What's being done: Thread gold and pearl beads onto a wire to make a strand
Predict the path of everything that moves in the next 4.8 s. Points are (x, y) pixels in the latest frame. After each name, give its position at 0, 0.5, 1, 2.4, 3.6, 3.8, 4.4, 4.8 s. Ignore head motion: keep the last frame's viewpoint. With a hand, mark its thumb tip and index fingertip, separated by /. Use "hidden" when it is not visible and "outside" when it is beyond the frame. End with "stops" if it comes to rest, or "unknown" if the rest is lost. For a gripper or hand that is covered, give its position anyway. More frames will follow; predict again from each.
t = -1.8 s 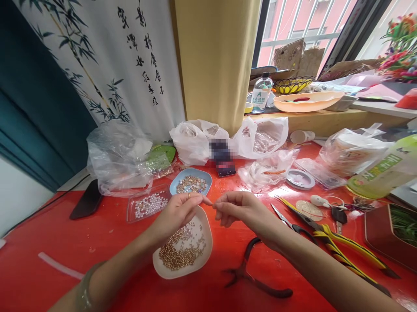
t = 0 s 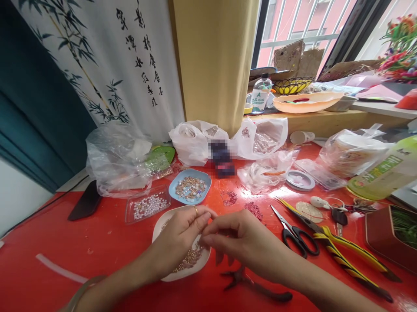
pearl and gold bead strand on wire: hidden hidden hidden (208, 220) (213, 218) (214, 219) (206, 232) (206, 236)
left hand: (213, 213)/(221, 226) (213, 216)/(213, 230) (208, 208)/(206, 218) (207, 206)/(207, 213) (198, 198)/(202, 192) (199, 198)/(202, 192) (203, 201)/(205, 197) (205, 204)/(208, 201)
right hand: (205, 241)/(201, 255) (210, 220)/(211, 230) (214, 209)/(213, 216) (208, 218)/(211, 229) (219, 209)/(213, 212) (220, 205)/(215, 211) (210, 211)/(209, 222) (209, 213)/(207, 224)

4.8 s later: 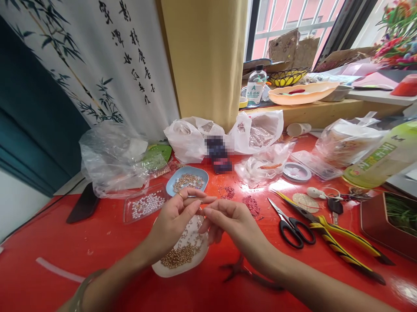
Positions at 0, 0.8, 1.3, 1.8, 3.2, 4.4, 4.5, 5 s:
pearl and gold bead strand on wire: (202, 231) (200, 229) (194, 236) (192, 238) (216, 197) (225, 207) stops
left hand: (201, 200)/(203, 197) (200, 203)/(206, 193) (195, 204)/(196, 205) (199, 207)/(201, 207) (182, 188)/(185, 189) (176, 189)/(179, 189) (178, 187)/(178, 189) (187, 175)/(188, 175)
right hand: (204, 209)/(202, 220) (205, 207)/(202, 214) (201, 215)/(192, 206) (201, 211)/(203, 214) (222, 191)/(216, 196) stops

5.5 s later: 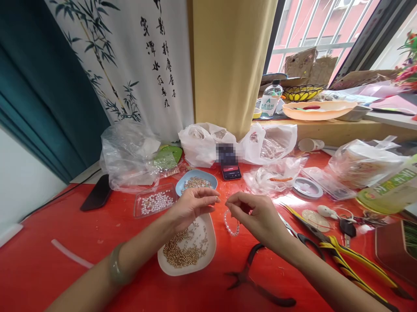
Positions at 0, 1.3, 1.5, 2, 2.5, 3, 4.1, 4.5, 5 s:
pearl and gold bead strand on wire: (231, 224) (232, 230) (231, 229) (232, 228) (232, 229) (229, 232) (231, 229) (221, 238) (219, 231)
left hand: (218, 199)/(219, 195) (221, 203)/(220, 200) (221, 202)/(220, 199) (220, 204)/(221, 197) (221, 204)/(220, 198) (223, 206)/(223, 203) (227, 216)/(228, 213) (224, 222)/(227, 222) (224, 216)/(226, 213)
right hand: (233, 205)/(228, 212) (225, 205)/(227, 215) (225, 206)/(225, 215) (224, 203)/(227, 216) (223, 205)/(224, 215) (221, 206)/(225, 202) (225, 204)/(227, 213) (227, 202)/(228, 214) (223, 207)/(217, 202)

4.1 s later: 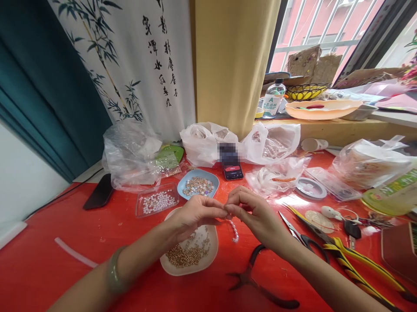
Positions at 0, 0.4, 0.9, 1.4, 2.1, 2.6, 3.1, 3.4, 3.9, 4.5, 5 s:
pearl and gold bead strand on wire: (233, 230) (224, 239) (222, 232) (223, 243) (233, 247) (229, 252) (234, 240) (235, 241) (236, 239) stops
left hand: (229, 216)/(231, 214) (226, 223)/(230, 223) (226, 216)/(229, 214) (229, 224)/(229, 221) (230, 229)/(229, 227) (230, 234)/(230, 231) (237, 219)/(238, 221) (236, 222)/(238, 222) (231, 217)/(229, 219) (227, 210)/(226, 214) (226, 211)/(225, 214)
right hand: (227, 204)/(230, 214) (230, 203)/(230, 215) (226, 207)/(219, 203) (228, 216)/(225, 223) (242, 190)/(246, 205) (244, 188)/(248, 202) (227, 208)/(231, 218) (227, 215)/(223, 219) (236, 209)/(237, 221) (234, 217)/(240, 231) (248, 210)/(244, 215)

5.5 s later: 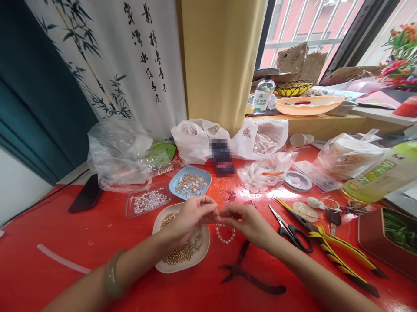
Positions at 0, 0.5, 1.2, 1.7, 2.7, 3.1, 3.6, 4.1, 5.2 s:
pearl and gold bead strand on wire: (225, 231) (225, 227) (229, 235) (201, 233) (221, 216) (228, 220) (225, 215) (223, 225) (222, 211)
left hand: (218, 205)/(218, 209) (217, 208)/(217, 209) (225, 222)/(226, 223) (208, 208)/(207, 213) (208, 194)/(206, 200) (219, 212)/(222, 203) (216, 212)/(218, 214) (217, 226)/(217, 233) (208, 211)/(208, 211)
right hand: (220, 219)/(215, 220) (233, 210)/(230, 215) (229, 219)/(229, 223) (223, 220)/(223, 224) (220, 218)/(221, 220) (224, 209)/(225, 215) (222, 223)/(215, 213) (214, 227)/(218, 234) (224, 205)/(221, 221)

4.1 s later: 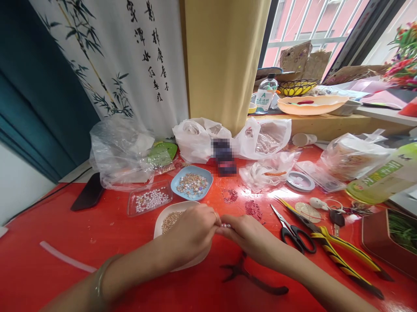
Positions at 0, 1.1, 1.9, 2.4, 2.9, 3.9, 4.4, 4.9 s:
pearl and gold bead strand on wire: (225, 225) (225, 211) (211, 220) (221, 226) (228, 229) (233, 234) (230, 233) (254, 248)
left hand: (219, 226)/(220, 233) (211, 211)/(211, 211) (218, 204)/(222, 206) (214, 207)/(227, 204) (216, 214)/(226, 210) (219, 207)/(216, 219) (220, 202)/(213, 217) (224, 208)/(216, 221)
right hand: (216, 227)/(221, 234) (227, 205)/(224, 221) (224, 220)/(215, 211) (226, 217)/(217, 203) (226, 213)/(218, 218) (218, 222)/(224, 227) (224, 222)/(226, 223) (223, 215)/(229, 223)

